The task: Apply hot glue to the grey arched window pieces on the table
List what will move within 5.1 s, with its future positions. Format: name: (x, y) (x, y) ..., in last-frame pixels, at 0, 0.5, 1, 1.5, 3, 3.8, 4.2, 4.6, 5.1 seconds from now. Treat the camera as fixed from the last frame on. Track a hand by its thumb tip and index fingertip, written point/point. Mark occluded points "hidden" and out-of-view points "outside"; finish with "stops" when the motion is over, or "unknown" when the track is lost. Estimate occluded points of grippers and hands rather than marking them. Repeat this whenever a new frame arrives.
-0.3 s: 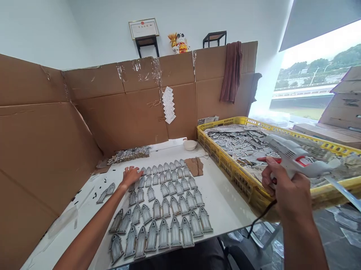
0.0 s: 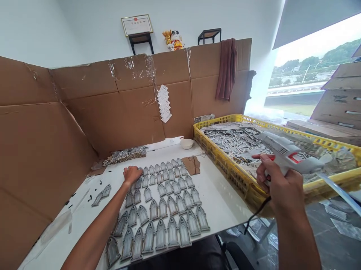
white hot glue gun: (288, 154) (229, 179) (159, 228) (161, 221) (169, 241) (168, 250) (173, 254) (169, 255) (171, 258)
grey arched window piece: (140, 172) (144, 176) (131, 204) (128, 213) (125, 218) (122, 223) stops
left hand: (143, 170)/(138, 167) (142, 170)/(140, 171) (133, 214)/(129, 202) (130, 219)/(128, 209) (124, 221)/(122, 216) (122, 221)/(119, 222) stops
right hand: (259, 153)/(253, 157) (209, 185)/(209, 189) (166, 242)/(171, 239) (154, 231)/(169, 235) (174, 246)/(160, 230) (164, 260)/(178, 265) (182, 266)/(181, 265) (175, 262)/(177, 269) (175, 263)/(180, 268)

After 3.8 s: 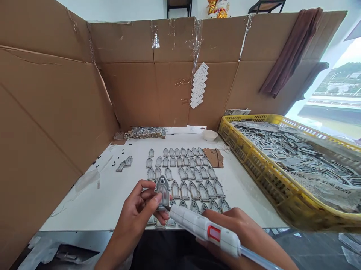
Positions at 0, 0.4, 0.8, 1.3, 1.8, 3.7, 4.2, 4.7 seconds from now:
white hot glue gun: (204, 229) (205, 233) (203, 233) (202, 236) (201, 236) (342, 165) (296, 185) (229, 213)
grey arched window piece: (163, 193) (162, 193) (163, 192) (163, 191) (165, 192) hidden (157, 153) (157, 153)
grey arched window piece: (166, 152) (166, 152) (166, 152) (166, 152) (166, 152) (167, 148) (178, 175) (167, 190)
left hand: (162, 191)/(154, 191) (160, 191)/(154, 191) (161, 191)/(154, 190) (162, 191)/(154, 190) (164, 191)/(157, 190) (169, 147)/(165, 144) (180, 172)/(172, 170) (168, 194)/(162, 185)
right hand: (201, 237)/(216, 245) (214, 245)/(215, 245) (210, 241)/(214, 248) (207, 241)/(214, 247) (216, 252)/(214, 254) (313, 166)/(302, 168) unknown

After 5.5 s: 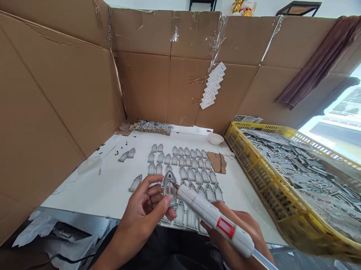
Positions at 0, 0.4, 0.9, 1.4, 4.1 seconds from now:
white hot glue gun: (214, 218) (214, 217) (207, 222) (209, 233) (355, 182)
grey arched window piece: (175, 151) (175, 151) (175, 151) (175, 151) (163, 146)
left hand: (173, 193)/(167, 182) (173, 192)/(168, 182) (170, 190)/(166, 181) (167, 186)/(161, 189) (166, 144)/(162, 143)
right hand: (206, 217)/(212, 232) (206, 216)/(216, 235) (208, 230)/(202, 222) (204, 239)/(207, 240) (330, 178)/(316, 204)

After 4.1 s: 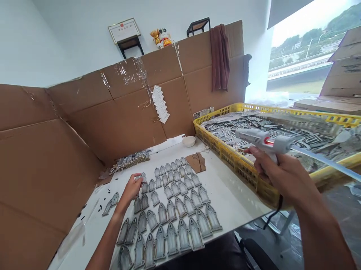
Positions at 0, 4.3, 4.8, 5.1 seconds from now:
white hot glue gun: (264, 141) (173, 236) (174, 241) (174, 244)
grey arched window piece: (144, 178) (133, 226) stops
left hand: (145, 174)/(143, 175) (137, 232)/(140, 217) (131, 224)/(136, 212) (132, 224)/(138, 213)
right hand: (249, 147)/(259, 170) (167, 243)/(166, 236) unknown

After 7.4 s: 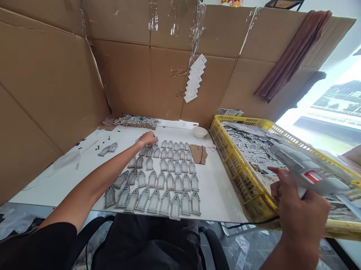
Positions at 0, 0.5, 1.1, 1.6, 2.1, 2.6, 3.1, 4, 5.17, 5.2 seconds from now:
white hot glue gun: (306, 171) (303, 170) (303, 170) (295, 168) (235, 198) (176, 205) (173, 207) (173, 218) (168, 215) (168, 216)
grey arched window piece: (164, 144) (164, 144) (164, 144) (164, 142) (152, 168) (142, 179) (140, 178) stops
left hand: (159, 140)/(156, 137) (156, 139)/(153, 136) (167, 144)/(164, 140) (169, 142)/(166, 140) (150, 171)/(146, 169) (139, 182)/(135, 184) (136, 181)/(131, 183) (136, 176)/(130, 185) stops
right hand: (278, 168)/(268, 170) (278, 168)/(267, 169) (277, 167)/(266, 168) (273, 166)/(263, 169) (213, 196)/(213, 196) (176, 211)/(177, 218) (173, 210)/(169, 209) (172, 225)/(171, 231) (169, 225)/(177, 235) (169, 225)/(177, 234)

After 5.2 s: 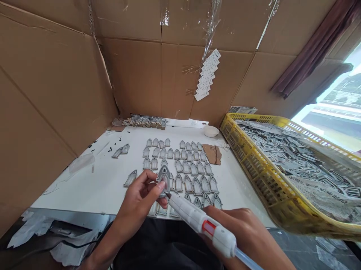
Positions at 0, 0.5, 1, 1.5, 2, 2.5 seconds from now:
white hot glue gun: (201, 222) (195, 227) (317, 170) (343, 169) (352, 171) (351, 171)
grey arched window piece: (164, 181) (167, 181) (142, 164) (172, 140) hidden hidden
left hand: (166, 181)/(156, 187) (169, 181)/(159, 186) (145, 166)/(133, 172) (178, 136)/(175, 137) (180, 140)/(177, 136) unknown
right hand: (204, 232)/(215, 243) (209, 238)/(198, 235) (288, 178)/(295, 195) (322, 169)/(297, 173) (329, 167)/(299, 175) (327, 165)/(298, 173)

